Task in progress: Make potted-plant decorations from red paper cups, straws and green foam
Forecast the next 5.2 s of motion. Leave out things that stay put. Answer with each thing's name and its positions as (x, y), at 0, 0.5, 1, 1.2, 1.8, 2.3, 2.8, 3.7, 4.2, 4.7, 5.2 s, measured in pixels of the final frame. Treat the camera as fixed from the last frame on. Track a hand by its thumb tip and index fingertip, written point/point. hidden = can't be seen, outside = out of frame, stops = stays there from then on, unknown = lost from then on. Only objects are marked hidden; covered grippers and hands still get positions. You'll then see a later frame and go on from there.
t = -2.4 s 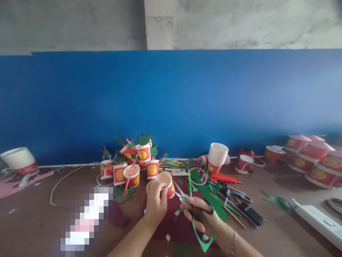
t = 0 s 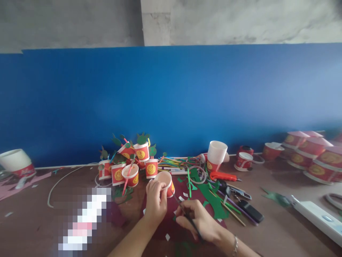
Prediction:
black-handled scissors: (189, 218) (195, 201) (193, 208) (195, 208) (196, 200) (192, 208) (192, 203) (190, 206) (195, 200) (196, 203) (193, 205)
small green foam scrap: hidden (204, 231) (204, 231) (204, 231) (204, 231) (202, 234) (200, 238) (204, 236) (206, 235) (205, 240) hidden
left hand: (164, 189)/(167, 189) (166, 188)/(156, 174) unknown
right hand: (178, 215)/(180, 219) (193, 189)/(187, 200) (189, 206)/(184, 213) (186, 216)/(186, 215) (194, 190)/(187, 199) (182, 210)/(183, 210) (191, 197)/(183, 209) (184, 206)/(185, 213) (193, 193)/(188, 207) (195, 195)/(188, 209) (190, 205)/(190, 214)

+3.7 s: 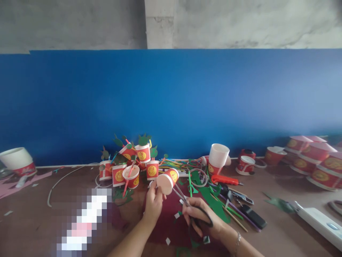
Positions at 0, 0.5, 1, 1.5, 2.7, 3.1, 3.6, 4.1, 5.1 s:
red paper cup: (168, 181) (168, 181) (169, 184) (167, 187) (164, 191) (167, 182) (167, 186) (169, 182) (166, 188)
black-handled scissors: (191, 210) (197, 203) (197, 207) (195, 208) (192, 215) (195, 207) (195, 210) (198, 201) (192, 208)
small green foam scrap: (205, 241) (208, 240) (207, 246) hidden hidden (194, 243) (197, 248) (200, 238) hidden
left hand: (162, 185)/(164, 183) (169, 191)/(166, 179) (169, 188)/(164, 174) (168, 188)/(163, 176) (164, 187)/(162, 178) (159, 185)/(156, 172) (160, 183)/(162, 177) (170, 190)/(163, 175) (167, 189)/(159, 176)
right hand: (185, 209)/(186, 216) (195, 196)/(189, 210) (196, 198)/(189, 213) (191, 209)/(191, 218) (189, 213)/(188, 230) (194, 197)/(189, 214) (195, 201)/(190, 221) (198, 189)/(190, 206) (188, 205)/(187, 216)

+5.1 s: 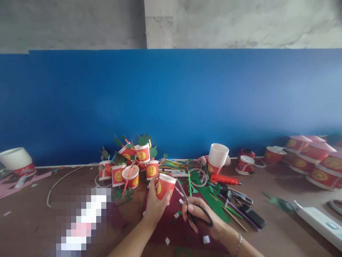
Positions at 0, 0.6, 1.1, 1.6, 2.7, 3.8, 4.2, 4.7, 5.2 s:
red paper cup: (165, 188) (167, 184) (170, 188) (173, 193) (173, 192) (164, 185) stops
black-handled scissors: (191, 208) (196, 205) (191, 210) (194, 200) (192, 200) (188, 215) stops
right hand: (188, 205)/(187, 216) (197, 193)/(187, 210) (188, 219)/(191, 224) (185, 198)/(186, 199) (182, 201)/(182, 195) (180, 225)/(184, 225) (179, 224)/(182, 224) (179, 224)/(183, 224) (181, 217)/(183, 221)

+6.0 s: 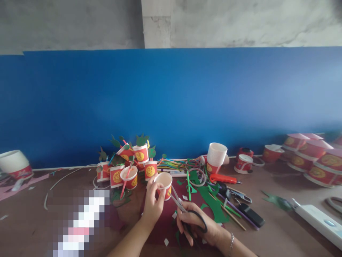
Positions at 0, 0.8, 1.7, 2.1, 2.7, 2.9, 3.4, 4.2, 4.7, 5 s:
red paper cup: (164, 186) (164, 186) (164, 186) (165, 185) (165, 186) (165, 186) (166, 187) (168, 181) (171, 179) (167, 176)
black-handled scissors: (187, 215) (184, 218) (183, 216) (186, 213) (183, 224) (186, 209) (185, 212) (193, 206) (187, 216) (188, 210)
left hand: (163, 189)/(163, 189) (163, 188)/(164, 189) (162, 188)/(164, 189) (163, 188)/(165, 189) (164, 189)/(165, 191) (163, 189)/(165, 191) (164, 189)/(166, 191) (169, 190)/(170, 195) (161, 184)/(162, 188) (166, 186)/(166, 189)
right hand: (179, 215)/(181, 219) (175, 219)/(179, 219) (173, 218)/(176, 219) (178, 212)/(177, 216) (173, 224)/(177, 222) (179, 207)/(178, 215) (175, 212)/(177, 217) (189, 193)/(183, 207) (175, 220)/(177, 219) (177, 213)/(177, 216)

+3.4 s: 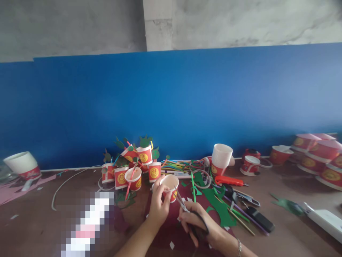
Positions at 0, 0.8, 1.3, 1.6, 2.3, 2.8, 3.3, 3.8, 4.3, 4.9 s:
red paper cup: (170, 188) (172, 183) (175, 181) (171, 178) (163, 173) (166, 186) (167, 190) (167, 190) (167, 191) (167, 193)
black-handled scissors: (190, 215) (199, 208) (192, 219) (193, 213) (196, 209) (198, 206) (197, 211) (196, 210) (197, 211) (196, 220)
left hand: (169, 191)/(170, 193) (173, 192)/(175, 197) (166, 186)/(167, 190) (171, 188)/(171, 191) (163, 183)/(163, 184) (157, 182)/(158, 182) (159, 182)/(159, 181) (157, 181)/(157, 181) (157, 181)/(156, 181) (159, 183)/(158, 182)
right hand: (181, 215)/(182, 220) (194, 195)/(189, 209) (180, 222)/(182, 222) (183, 216)/(183, 219) (193, 200)/(188, 212) (195, 201)/(184, 203) (195, 206)/(183, 209) (193, 207)/(182, 210) (195, 202)/(192, 217) (187, 229)/(191, 226)

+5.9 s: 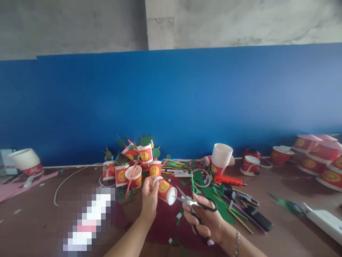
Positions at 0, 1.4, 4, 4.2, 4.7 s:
red paper cup: (166, 191) (170, 174) (173, 191) stops
black-handled scissors: (196, 207) (190, 202) (187, 207) stops
wooden chopstick: (234, 215) (234, 215) (233, 206) (235, 200) (222, 183)
left hand: (159, 181)/(157, 181) (155, 179)/(156, 172) (179, 201)/(170, 181) (182, 203)/(173, 181) (183, 202)/(177, 182)
right hand: (190, 195)/(188, 212) (183, 203)/(181, 205) (228, 200)/(225, 200) (245, 197)/(242, 203) (201, 178)/(199, 184)

